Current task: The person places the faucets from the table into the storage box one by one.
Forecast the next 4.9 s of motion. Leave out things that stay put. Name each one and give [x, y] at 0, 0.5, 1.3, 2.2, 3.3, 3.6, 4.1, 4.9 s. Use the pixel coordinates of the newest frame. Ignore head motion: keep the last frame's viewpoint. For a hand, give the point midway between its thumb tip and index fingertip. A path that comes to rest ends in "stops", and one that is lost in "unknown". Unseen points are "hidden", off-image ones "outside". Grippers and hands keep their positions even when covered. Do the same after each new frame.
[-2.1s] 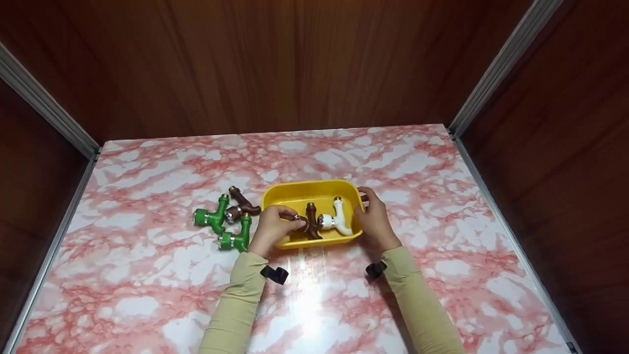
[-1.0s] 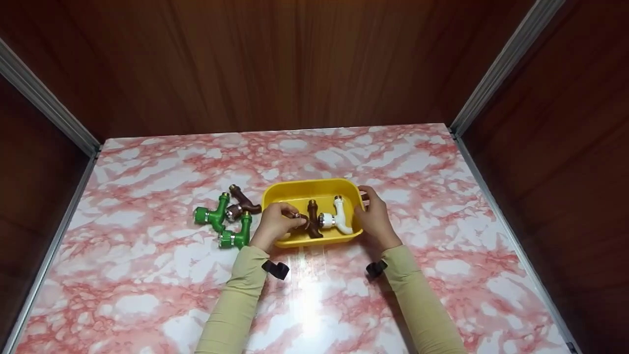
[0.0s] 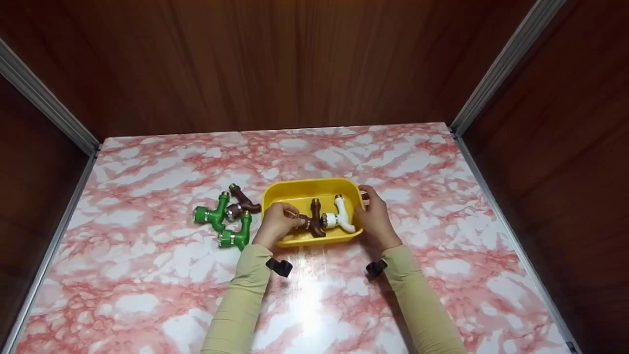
left hand: [306, 215] [306, 215] [304, 208] [296, 197] [291, 199] [290, 202] [285, 201] [272, 204]

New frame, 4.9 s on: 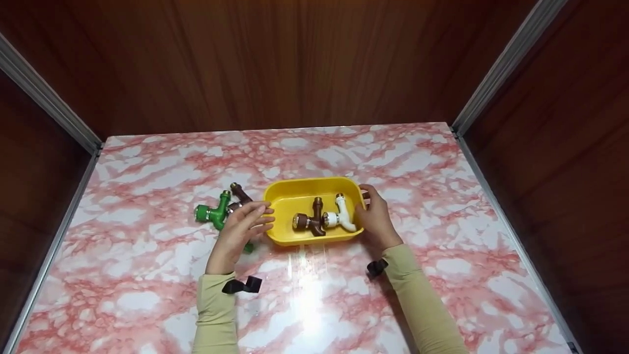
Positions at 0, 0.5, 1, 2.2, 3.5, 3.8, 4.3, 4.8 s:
green faucet: [249, 247] [249, 247] [249, 247] [249, 247] [249, 247] [249, 247] [239, 234] [239, 234]
left hand: [273, 203] [264, 204] [249, 203] [224, 216] [223, 219] [226, 221] [231, 227] [231, 228]

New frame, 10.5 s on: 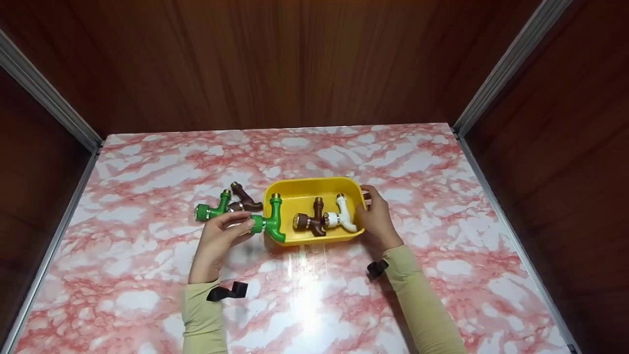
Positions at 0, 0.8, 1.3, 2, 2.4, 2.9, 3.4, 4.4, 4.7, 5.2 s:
green faucet: [270, 223] [300, 218] [312, 216] [324, 216] [331, 215] [335, 214] [339, 215] stops
left hand: [257, 215] [288, 209] [299, 207] [314, 207] [321, 206] [327, 205] [332, 205] [338, 207] stops

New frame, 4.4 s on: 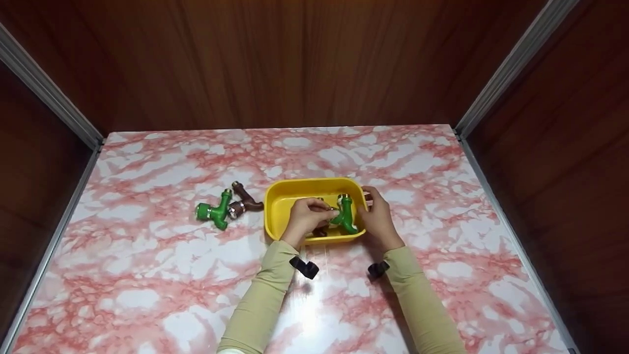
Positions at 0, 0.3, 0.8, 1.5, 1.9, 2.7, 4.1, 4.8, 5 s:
left hand: [339, 208] [339, 208] [339, 209] [333, 205] [325, 200] [311, 196] [281, 194] [266, 194] [261, 194]

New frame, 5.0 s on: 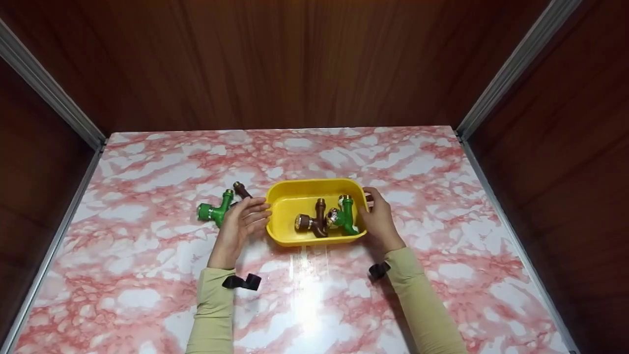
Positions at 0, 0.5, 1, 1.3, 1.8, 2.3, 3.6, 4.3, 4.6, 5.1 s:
left hand: [262, 195] [245, 197] [233, 196] [224, 196] [209, 201] [197, 205] [200, 203] [205, 200] [207, 201] [210, 203]

